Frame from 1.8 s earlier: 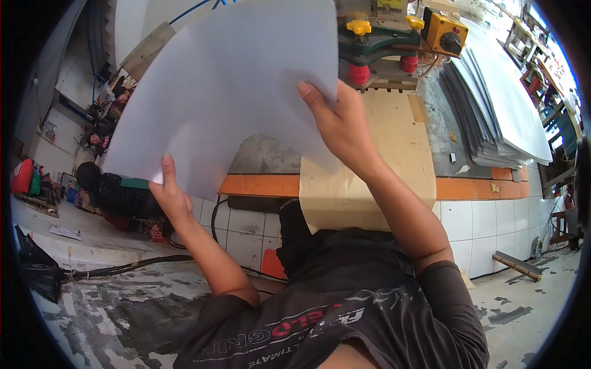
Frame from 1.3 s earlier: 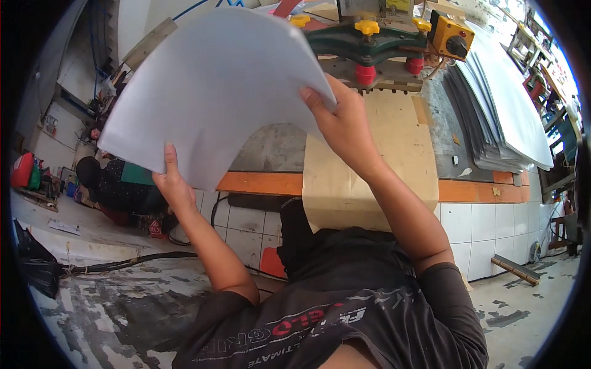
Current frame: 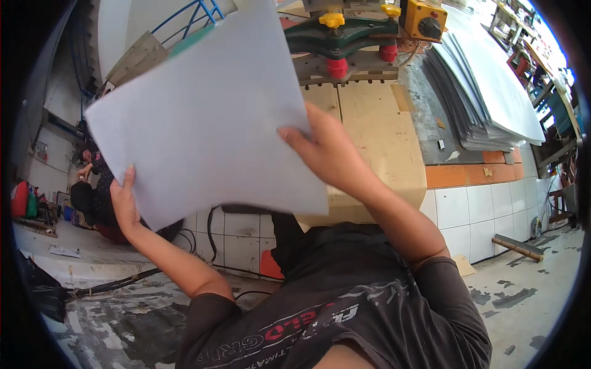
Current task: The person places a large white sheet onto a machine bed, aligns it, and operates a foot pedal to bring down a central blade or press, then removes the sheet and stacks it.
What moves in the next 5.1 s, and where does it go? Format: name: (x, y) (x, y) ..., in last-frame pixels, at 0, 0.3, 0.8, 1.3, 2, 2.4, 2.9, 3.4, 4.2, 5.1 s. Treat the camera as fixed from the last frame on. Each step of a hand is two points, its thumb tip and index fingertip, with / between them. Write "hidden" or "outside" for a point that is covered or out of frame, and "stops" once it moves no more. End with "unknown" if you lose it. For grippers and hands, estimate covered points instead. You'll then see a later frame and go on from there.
large translucent white sheet: (217, 129) (228, 183) (261, 178) (336, 129) (341, 110) stops
left hand: (125, 164)/(129, 159) (153, 176)/(155, 175) (185, 153)/(187, 151) (248, 121)/(249, 121) (269, 95)/(269, 100) (270, 100)/(267, 102) (255, 102)/(255, 109) stops
right hand: (284, 128)/(281, 105) (289, 186)/(284, 178) (335, 187)/(328, 176) (413, 116)/(415, 109) (417, 92)/(423, 84) (418, 97)/(425, 90) (423, 97)/(427, 100) (425, 100)/(430, 98) (425, 102)/(429, 100) (444, 163)/(442, 144)

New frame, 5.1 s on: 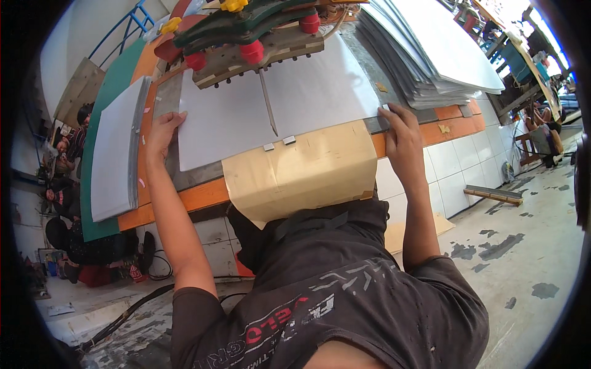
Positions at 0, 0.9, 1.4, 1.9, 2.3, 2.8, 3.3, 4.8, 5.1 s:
left hand: (184, 111)/(186, 118) (186, 108)/(187, 117) (184, 110)/(184, 119) (187, 105)/(188, 115) (183, 104)/(179, 98) (183, 107)/(179, 105) (186, 117)/(180, 112) (253, 158)/(253, 143) (241, 165)/(242, 152)
right hand: (392, 127)/(385, 108) (354, 39)/(344, 31) (344, 38)/(334, 32) (356, 41)/(343, 25) (382, 83)/(374, 70) (376, 97)/(376, 86) (347, 120)/(343, 107) (318, 135)/(313, 122) (329, 138)/(324, 123)

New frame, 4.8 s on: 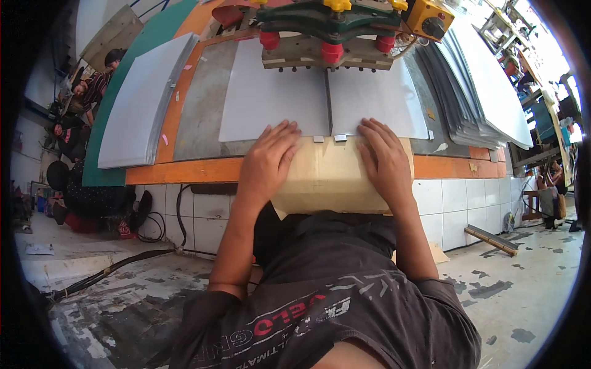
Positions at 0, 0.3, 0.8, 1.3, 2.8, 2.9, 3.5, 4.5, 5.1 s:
left hand: (296, 146)/(300, 131) (284, 149)/(288, 136) stops

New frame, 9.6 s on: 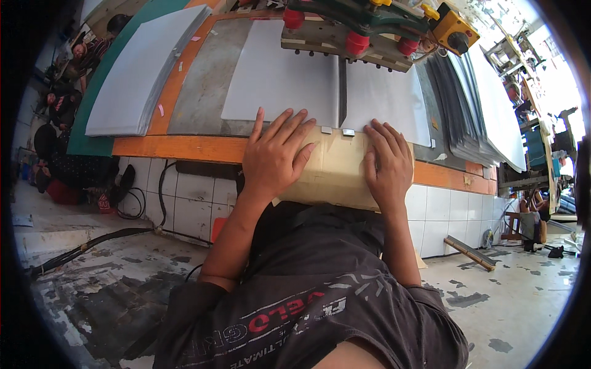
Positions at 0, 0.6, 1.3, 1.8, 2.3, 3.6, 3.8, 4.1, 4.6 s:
left hand: (311, 141)/(313, 118) (305, 138)/(307, 116) (234, 23)/(229, 30) (224, 26)/(230, 32) (228, 27)/(234, 34) (258, 36)/(251, 36) (256, 31)/(251, 34) (254, 27)/(253, 32) (250, 25)/(253, 33)
right hand: (375, 147)/(371, 126) (383, 141)/(379, 123) (429, 72)/(425, 68) (423, 69)/(419, 72) (414, 68)/(410, 70) (412, 73)/(412, 72) stops

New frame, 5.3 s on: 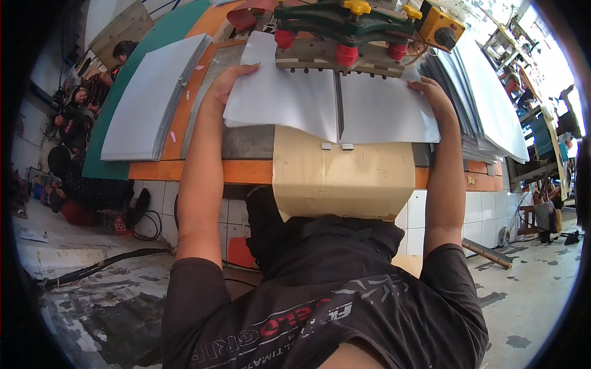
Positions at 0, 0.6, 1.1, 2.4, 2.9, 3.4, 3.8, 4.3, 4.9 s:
large translucent white sheet: (338, 97) (336, 94) (335, 93) (407, 190) (357, 184) (376, 191) (429, 186) (436, 94) (432, 103)
left hand: (256, 64)/(263, 69) (253, 63)/(260, 70) (253, 65)/(259, 69) (323, 176)/(331, 169) (313, 160)/(334, 161) (342, 189)/(347, 178) (386, 190)/(394, 176) (395, 127)/(386, 91) (391, 134)/(387, 134)
right hand: (409, 82)/(413, 77) (411, 79)/(405, 77) (411, 80)/(407, 74) (490, 165)/(486, 145) (423, 188)/(422, 198) (419, 196)/(414, 184) (470, 211)/(468, 191) (471, 164)/(469, 147) (455, 157)/(452, 148)

